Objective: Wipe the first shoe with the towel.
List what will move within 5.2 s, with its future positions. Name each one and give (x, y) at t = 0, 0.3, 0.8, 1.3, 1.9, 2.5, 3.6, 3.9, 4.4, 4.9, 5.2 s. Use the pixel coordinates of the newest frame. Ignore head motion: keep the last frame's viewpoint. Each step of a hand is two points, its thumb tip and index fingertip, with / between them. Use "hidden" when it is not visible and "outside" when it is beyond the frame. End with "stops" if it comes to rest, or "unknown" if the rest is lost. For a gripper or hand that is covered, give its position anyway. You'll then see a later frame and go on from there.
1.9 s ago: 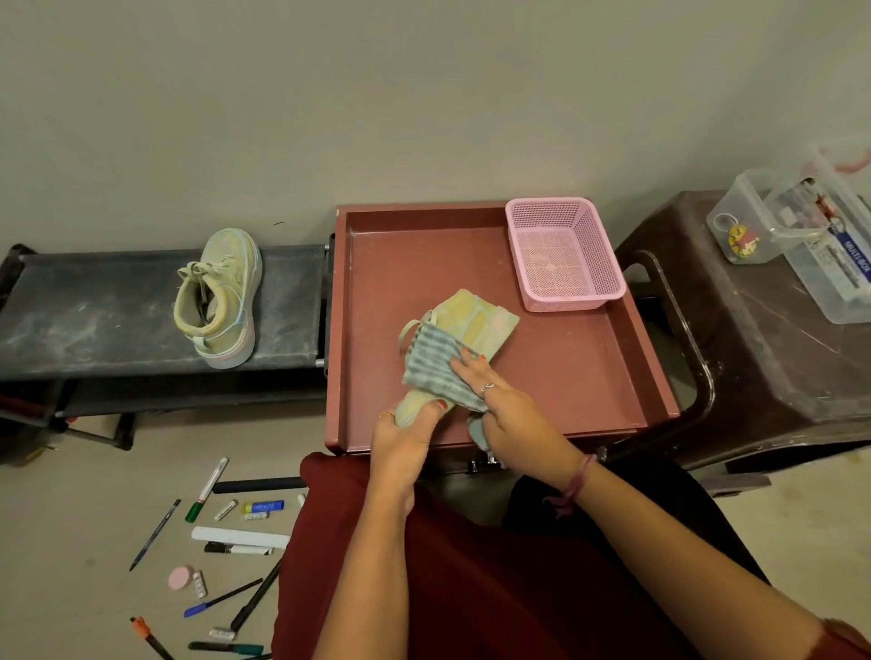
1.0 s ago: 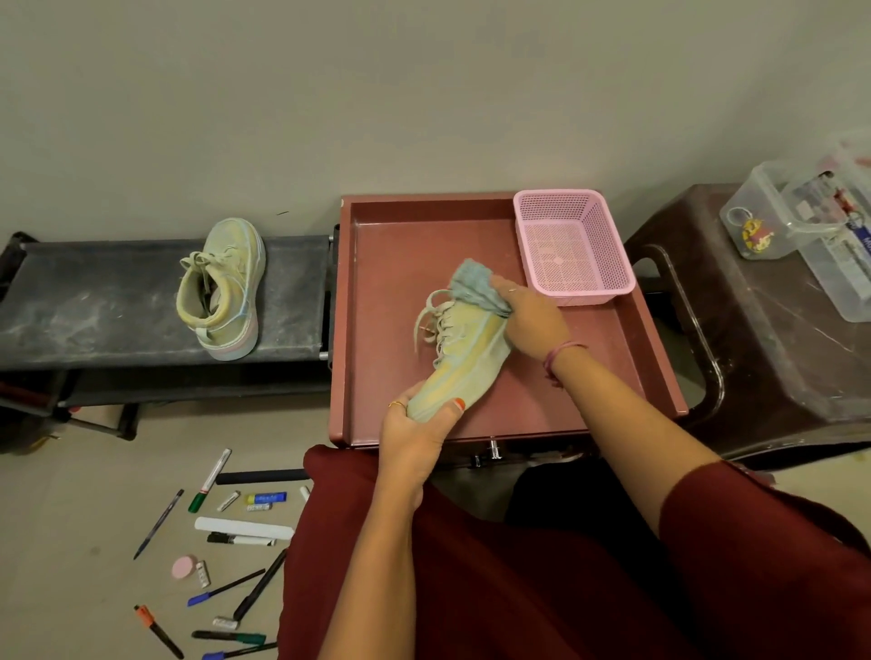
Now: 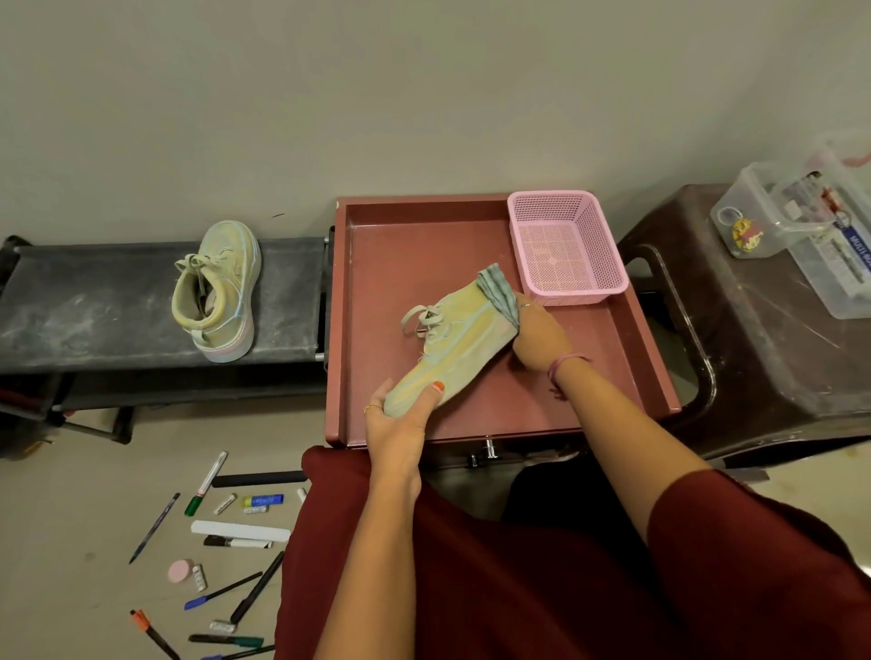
pale yellow sneaker: (456, 346) (442, 352) (448, 347) (439, 351) (451, 345) (447, 352) (457, 346) (467, 341) (457, 347) (457, 359) (457, 371)
blue-green checked towel: (499, 295) (462, 327) (490, 304) (483, 328) (520, 311) (490, 296) (437, 330) (423, 366) (524, 317) (545, 378) (549, 390)
left hand: (440, 386)/(399, 380) (427, 384)/(415, 381) (430, 385)/(391, 379) (427, 378)/(378, 379) (427, 384)/(376, 379) (428, 385)/(377, 377) (431, 382)/(380, 377) (433, 395)/(388, 380) (433, 386)/(384, 376) (435, 388)/(360, 372) (436, 409)/(375, 375)
right hand: (527, 333)/(507, 301) (487, 372)/(465, 318) (533, 346)/(508, 294) (503, 379)/(491, 322) (532, 332)/(516, 325) (522, 340)/(501, 291) (467, 359)/(448, 321) (465, 401)/(422, 360) (548, 371)/(538, 312) (556, 395)/(534, 355) (557, 420)/(541, 370)

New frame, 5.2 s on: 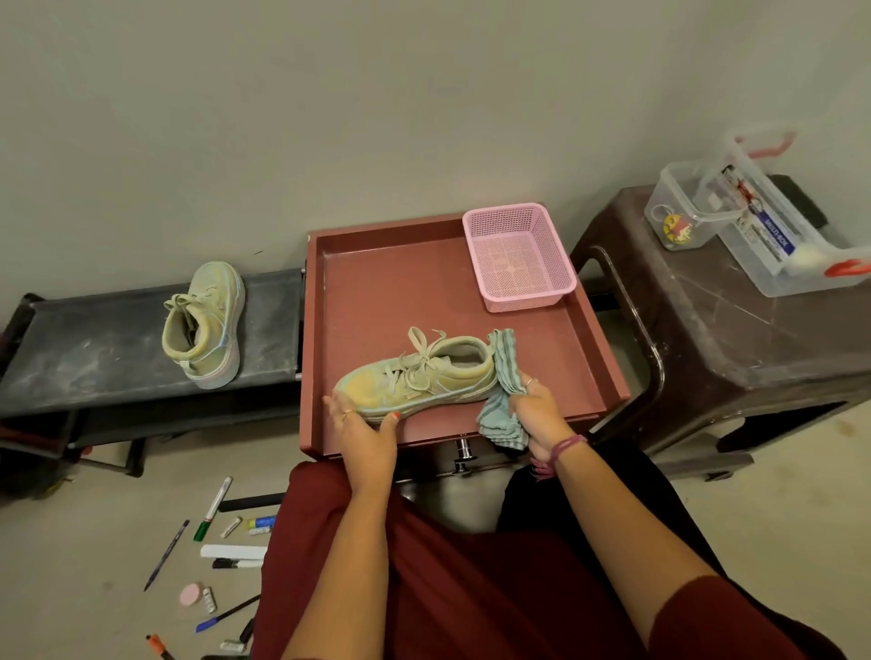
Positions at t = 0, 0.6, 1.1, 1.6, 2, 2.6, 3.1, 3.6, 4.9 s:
pale yellow sneaker: (418, 377) (414, 382) (446, 384) (436, 393) (450, 384) (451, 388) (430, 406) hidden (407, 368)
blue-green checked towel: (505, 388) (535, 388) (487, 342) (465, 340) (475, 333) (471, 349) (430, 348) (445, 373) (438, 335)
left hand: (400, 413)/(343, 387) (468, 372)/(465, 367) (433, 341)/(443, 339) (421, 343)/(426, 335) (417, 317)/(421, 360) (412, 321)/(417, 362) (386, 323)/(409, 334) (395, 312)/(410, 342) (373, 313)/(383, 354)
right hand: (514, 414)/(498, 370) (537, 405)/(521, 372) (499, 393)/(467, 336) (501, 385)/(449, 335) (518, 381)/(470, 338) (516, 398)/(455, 334) (474, 402)/(412, 333) (476, 416)/(436, 361) (474, 384)/(435, 329)

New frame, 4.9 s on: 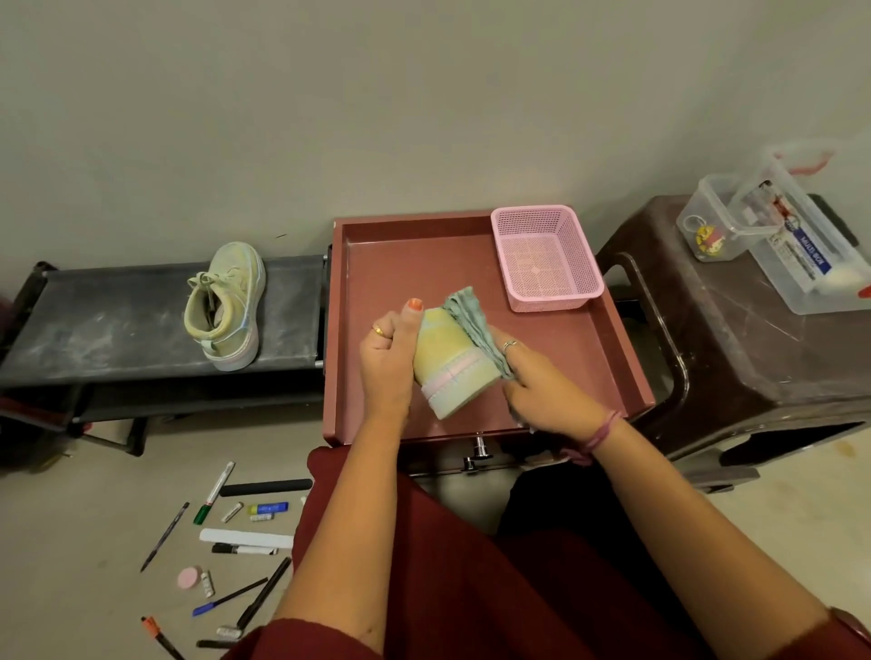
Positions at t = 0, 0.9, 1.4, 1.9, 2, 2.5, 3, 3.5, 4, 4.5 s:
pale yellow sneaker: (448, 361) (416, 375) (419, 378) (432, 381) (437, 380) (450, 384) (454, 385) (470, 374) (475, 368) (476, 367)
blue-green checked towel: (478, 329) (419, 329) (423, 354) (435, 363) (433, 372) (486, 325) (480, 332) (489, 345) (494, 333) (547, 363)
left hand: (419, 302)/(422, 345) (370, 310)/(391, 309) (354, 338)/(386, 337) (384, 354)/(391, 372) (390, 356)/(393, 376) (410, 362)/(401, 389) (444, 373)/(414, 393) (475, 408)/(435, 387) (477, 412)/(444, 388) (487, 424)/(434, 379)
right hand: (511, 380)/(475, 323) (470, 391)/(420, 326) (469, 411)/(432, 348) (463, 425)/(429, 361) (461, 437)/(421, 370) (508, 364)/(484, 315) (487, 367)/(475, 328) (486, 411)/(479, 348) (500, 376)/(490, 342) (573, 358)/(551, 327)

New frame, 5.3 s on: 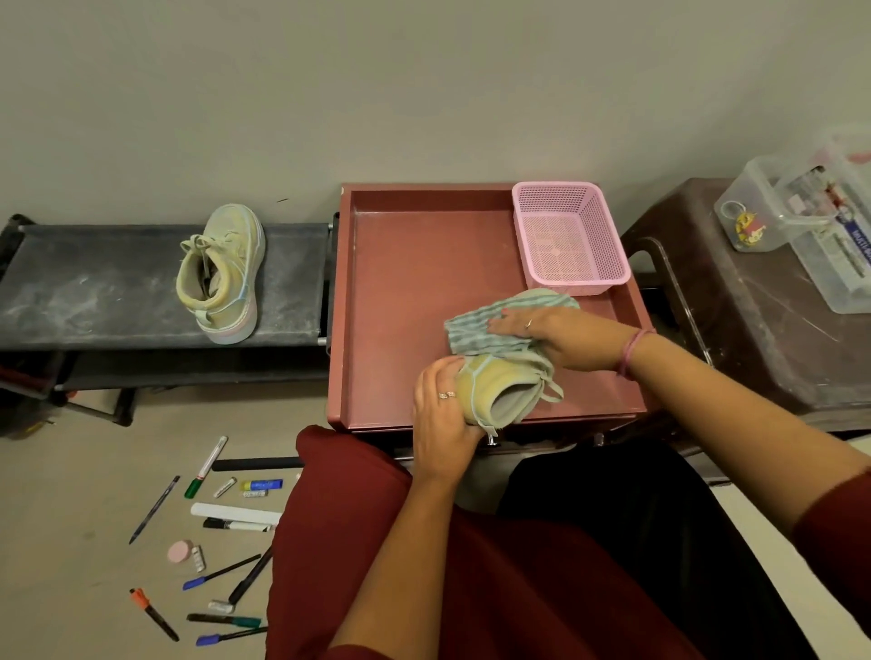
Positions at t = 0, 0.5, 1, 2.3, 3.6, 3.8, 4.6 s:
pale yellow sneaker: (508, 370) (503, 369) (494, 363) (481, 359) (483, 358) (480, 358) (240, 247)
blue-green checked towel: (498, 325) (489, 344) (491, 340) (463, 353) (546, 290) (569, 304) (500, 323)
left hand: (490, 414)/(459, 361) (494, 417)/(456, 371) (498, 412)/(447, 369) (497, 406)/(448, 381) (483, 410)/(435, 361) (475, 406)/(434, 366) (286, 301)/(223, 301)
right hand: (527, 345)/(493, 318) (529, 349)/(484, 339) (527, 353)/(487, 336) (482, 362)/(444, 334) (574, 296)/(542, 267) (590, 334)/(570, 290) (509, 344)/(497, 302)

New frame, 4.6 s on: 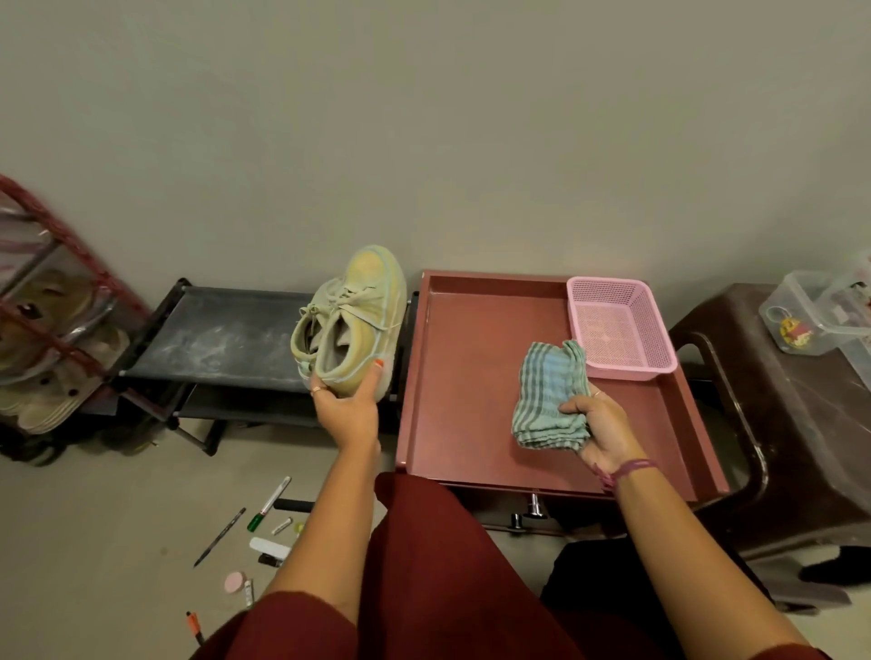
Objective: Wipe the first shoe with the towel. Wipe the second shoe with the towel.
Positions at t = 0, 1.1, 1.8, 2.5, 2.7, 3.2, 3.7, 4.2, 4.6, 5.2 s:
pale yellow sneaker: (362, 320) (375, 333) (377, 348) stops
pale yellow sneaker: (312, 331) (312, 331) (321, 326) (452, 376) (512, 438) (525, 439) (520, 431) (510, 442) (520, 443) (533, 435)
blue-green checked towel: (551, 396) (520, 403) (520, 408) (579, 439) (608, 460) (570, 396) (558, 385) (563, 417) (561, 413) (567, 401)
left hand: (379, 361)/(332, 356) (391, 369)/(350, 354) (296, 332)/(303, 334) (429, 341)/(445, 343) (500, 401)/(514, 406) (529, 389)/(546, 400) (523, 383)/(530, 403) (531, 383)/(546, 392) (532, 383)/(550, 401) (531, 380)/(540, 379)
right hand: (559, 415)/(549, 378) (525, 417)/(520, 387) (526, 422)/(520, 393) (589, 455)/(575, 425) (617, 461)/(601, 438) (589, 460)/(565, 410) (592, 453)/(555, 393) (598, 503)/(558, 426) (600, 498)/(576, 426) (611, 481)/(586, 401)

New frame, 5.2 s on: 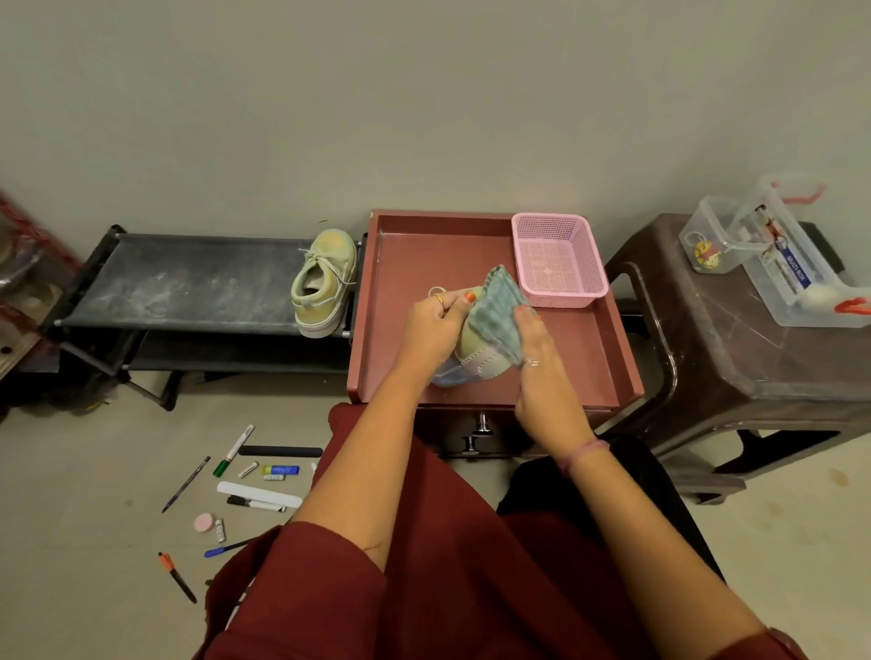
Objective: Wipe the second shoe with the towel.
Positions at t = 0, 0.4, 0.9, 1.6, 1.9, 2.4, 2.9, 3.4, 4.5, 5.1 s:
pale yellow sneaker: (471, 350) (463, 349) (478, 348) (463, 364) (495, 358) (493, 353) (483, 336) (479, 345) (458, 341) (471, 321)
blue-green checked towel: (498, 313) (494, 311) (497, 305) (503, 312) (495, 301) (507, 306) (505, 304) (501, 323) (485, 332) (494, 362)
left hand: (465, 296)/(475, 296) (454, 295)/(465, 298) (460, 311)/(470, 313) (478, 319)/(490, 319) (489, 322)/(504, 336) (487, 310)/(503, 310) (478, 291)/(494, 288) (479, 305)/(475, 325) (458, 301)/(468, 316) (458, 289)/(455, 324)
right hand: (536, 381)/(514, 311) (523, 365)/(498, 312) (509, 349)/(486, 305) (483, 348)/(491, 300) (518, 336)/(501, 319) (523, 362)/(498, 307) (527, 379)/(517, 303) (516, 367)/(489, 307) (499, 382)/(480, 330) (483, 399)/(458, 372)

